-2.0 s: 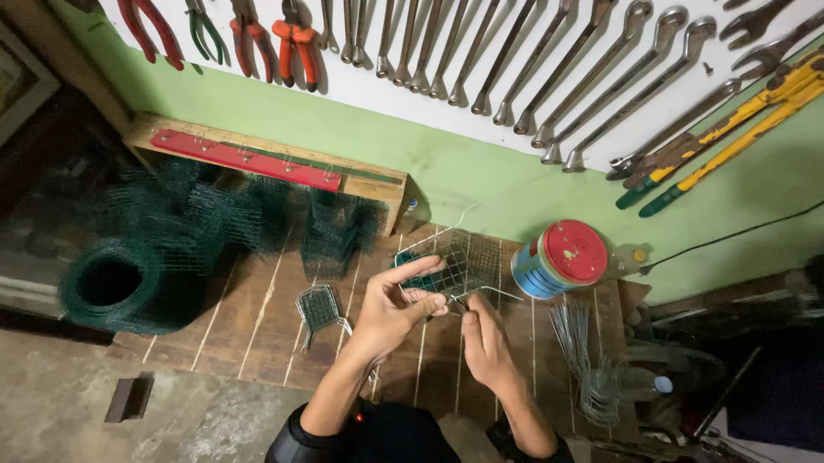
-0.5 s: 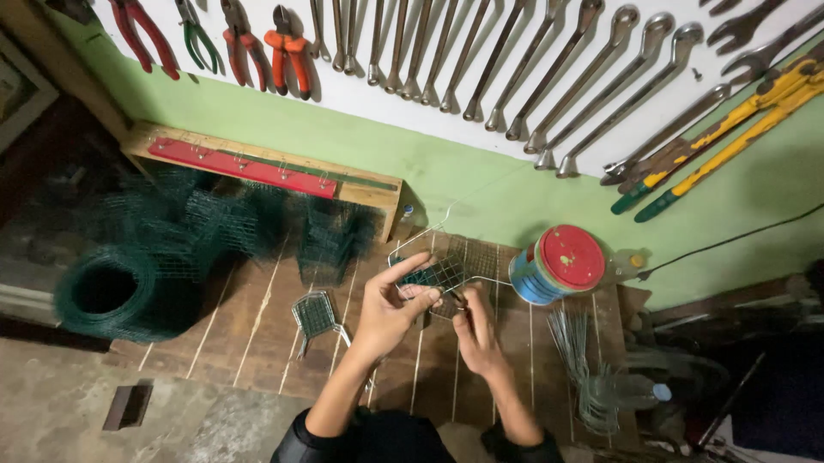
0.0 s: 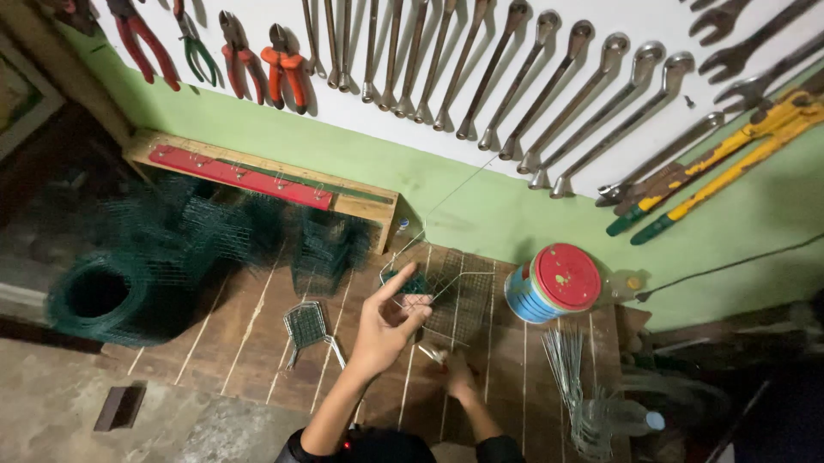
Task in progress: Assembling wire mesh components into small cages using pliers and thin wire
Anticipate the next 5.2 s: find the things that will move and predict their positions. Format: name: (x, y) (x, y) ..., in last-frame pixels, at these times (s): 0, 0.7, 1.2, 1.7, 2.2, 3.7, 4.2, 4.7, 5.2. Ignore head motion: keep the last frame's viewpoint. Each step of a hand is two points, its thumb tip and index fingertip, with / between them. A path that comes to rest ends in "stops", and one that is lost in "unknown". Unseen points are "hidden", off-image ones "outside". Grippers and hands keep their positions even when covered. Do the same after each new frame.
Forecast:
bent wire frame with green mesh piece: (420, 274) (442, 276) (481, 290) (478, 295) (476, 301) (475, 307) stops
left hand: (427, 312)/(413, 266) (445, 312)/(436, 286) (466, 334)/(467, 299) (458, 333)/(456, 301) (461, 338)/(457, 308) (466, 358)/(472, 313) (466, 357)/(464, 325) (470, 359)/(469, 346) (465, 356)/(468, 335)
right hand: (433, 370)/(441, 361) (457, 322)/(455, 308) (500, 316)/(503, 306) (501, 319)/(500, 308) (515, 320)/(506, 317) (510, 324)/(511, 316) (510, 326)/(512, 320) stops

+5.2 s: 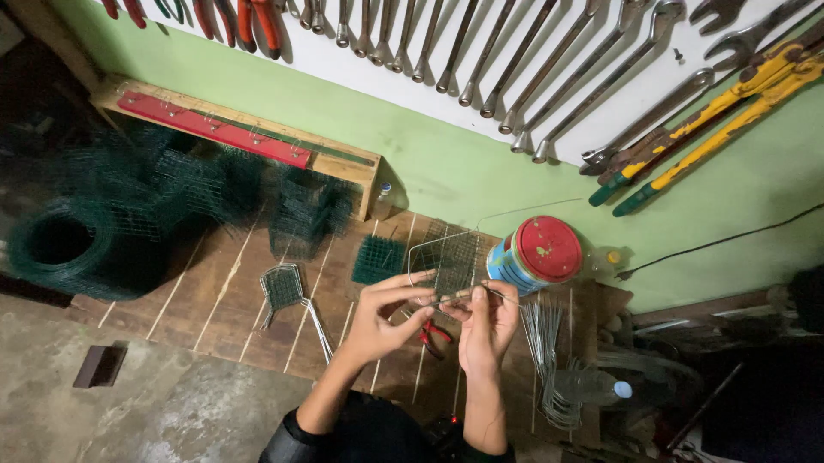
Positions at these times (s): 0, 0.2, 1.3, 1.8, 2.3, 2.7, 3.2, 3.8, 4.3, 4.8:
bent wire frame with green mesh piece: (442, 266) (442, 266) (440, 266) (433, 253) (418, 249) (398, 242) (390, 239) (394, 230) (383, 221) (379, 228)
left hand: (429, 312)/(434, 292) (425, 301)/(432, 288) (422, 301)/(425, 291) (416, 287)/(413, 268) (398, 281)/(406, 254) (378, 275)/(376, 236) (367, 259)/(370, 236) (375, 257)/(374, 222) (366, 258)/(366, 214) (356, 262)/(358, 216)
right hand: (480, 291)/(485, 282) (479, 290)/(485, 280) (475, 289)/(479, 282) (469, 275)/(471, 266) (450, 265)/(453, 258) (436, 260)/(440, 256) (410, 265)/(426, 246) (400, 264)/(424, 238) (421, 343)/(428, 333) (417, 338)/(422, 338)

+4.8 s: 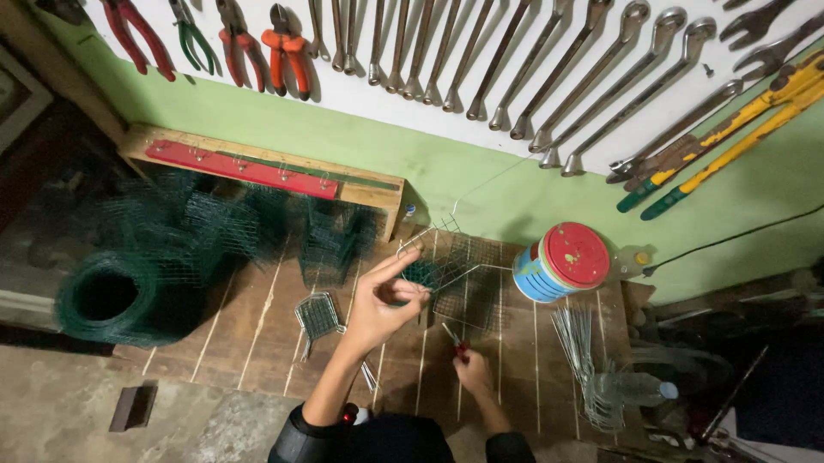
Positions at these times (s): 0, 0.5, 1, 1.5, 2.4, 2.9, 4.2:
bent wire frame with green mesh piece: (438, 261) (437, 256) (415, 243) (421, 233) (436, 251) (441, 259) (430, 249)
red-handled needle-nose pliers: (458, 346) (460, 322) (434, 330) (456, 338) (443, 297) stops
left hand: (419, 297)/(417, 252) (423, 293)/(417, 248) (407, 276)/(393, 238) (416, 274)/(402, 232) (421, 286)/(416, 249) (422, 298)/(419, 249) (423, 281)/(408, 261)
right hand: (454, 357)/(459, 356) (501, 325)/(485, 313) (419, 344)/(435, 340) (445, 338)/(459, 323) (441, 302)/(446, 290) (442, 306)/(448, 292) (435, 299)/(440, 284)

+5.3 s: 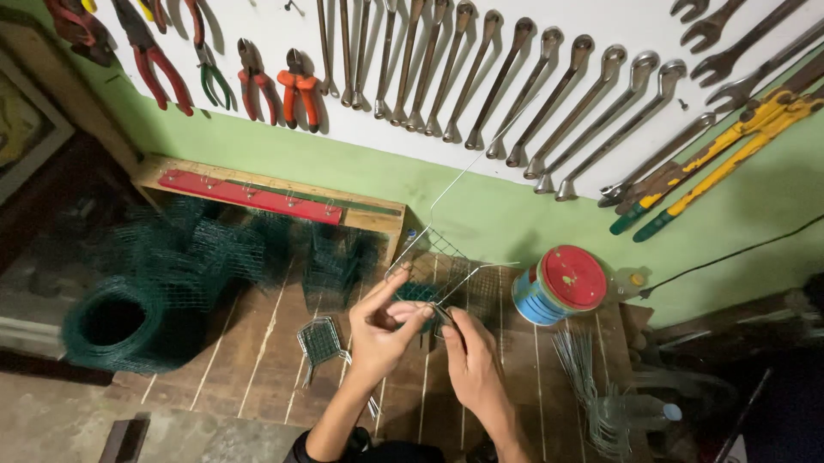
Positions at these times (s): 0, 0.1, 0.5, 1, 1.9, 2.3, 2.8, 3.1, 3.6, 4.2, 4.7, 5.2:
bent wire frame with green mesh piece: (430, 270) (431, 272) (435, 278) (448, 282) (458, 290) (468, 291) (479, 274) (490, 279) (501, 286) (499, 285) (495, 295) (495, 294)
red-handled needle-nose pliers: (447, 319) (447, 320) (450, 325) (455, 332) (464, 340) (474, 340) (517, 324) (539, 308) (549, 313) (538, 318) (525, 338) (513, 335)
left hand: (422, 313)/(406, 272) (421, 314)/(406, 273) (426, 320)/(412, 276) (430, 326)/(425, 273) (439, 336)/(437, 284) (450, 337)/(448, 285) (461, 317)/(449, 267) (482, 322)/(464, 277) (498, 327)/(480, 281) (495, 321)/(501, 286) (505, 325)/(492, 282) (509, 332)/(495, 281)
right hand: (448, 327)/(450, 312) (448, 327)/(447, 312) (449, 334)/(440, 320) (457, 337)/(448, 315) (462, 336)/(464, 323) (471, 339)/(473, 321) (498, 323)/(492, 312) (519, 304)/(514, 305) (528, 311)/(522, 311) (512, 316)/(510, 319) (539, 332)/(515, 326) (520, 340)/(505, 346)

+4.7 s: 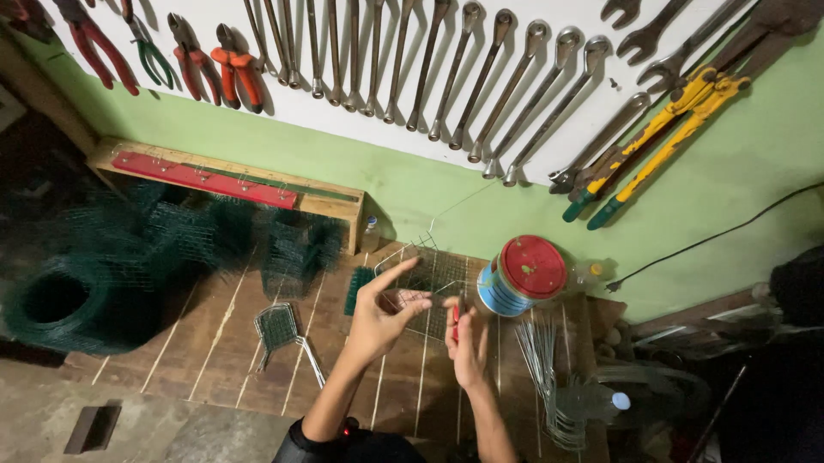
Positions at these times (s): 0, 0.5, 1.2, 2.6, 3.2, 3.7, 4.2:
bent wire frame with green mesh piece: (418, 274) (422, 275) (417, 272) (362, 248) (364, 258) (364, 265) (374, 273)
red-handled needle-nose pliers: (455, 319) (445, 316) (438, 326) (389, 286) (393, 297) (394, 301) (403, 305)
left hand: (427, 304)/(416, 261) (425, 310)/(415, 260) (420, 305)/(408, 257) (363, 282)/(358, 234) (360, 292)/(362, 240) (355, 302)/(365, 244) (365, 308)/(377, 250)
right hand: (467, 313)/(446, 308) (449, 321)/(438, 328) (446, 315)/(435, 331) (387, 291)/(393, 282) (389, 303)/(396, 282) (385, 306)/(393, 286) (387, 309)/(401, 289)

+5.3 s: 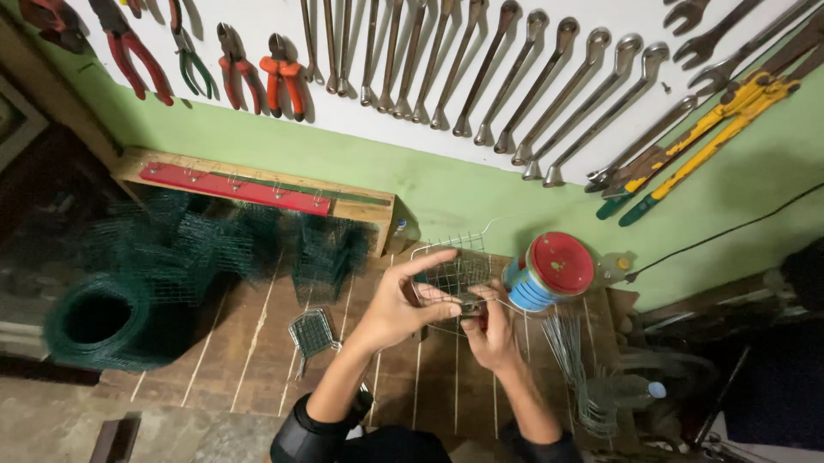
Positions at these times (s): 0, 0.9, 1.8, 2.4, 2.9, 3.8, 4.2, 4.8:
bent wire frame with green mesh piece: (455, 273) (464, 291) (485, 283) (489, 283) (486, 284) (493, 283) (490, 284) (468, 282)
red-handled needle-nose pliers: (476, 310) (505, 302) (531, 297) (530, 309) (530, 311) (552, 283) (545, 282) (519, 276)
left hand: (455, 310)/(455, 253) (437, 281)/(437, 261) (455, 289)/(445, 274) (460, 291)/(448, 270) (461, 294)/(447, 270) (472, 303)/(455, 280) (474, 305)/(456, 283) (448, 296)/(433, 280)
right hand: (461, 318)/(473, 288) (486, 297)/(487, 296) (518, 288)/(506, 278) (505, 306)/(525, 277) (502, 308)/(521, 277) (536, 280)/(527, 277) (525, 279)/(522, 279) (508, 275)/(502, 276)

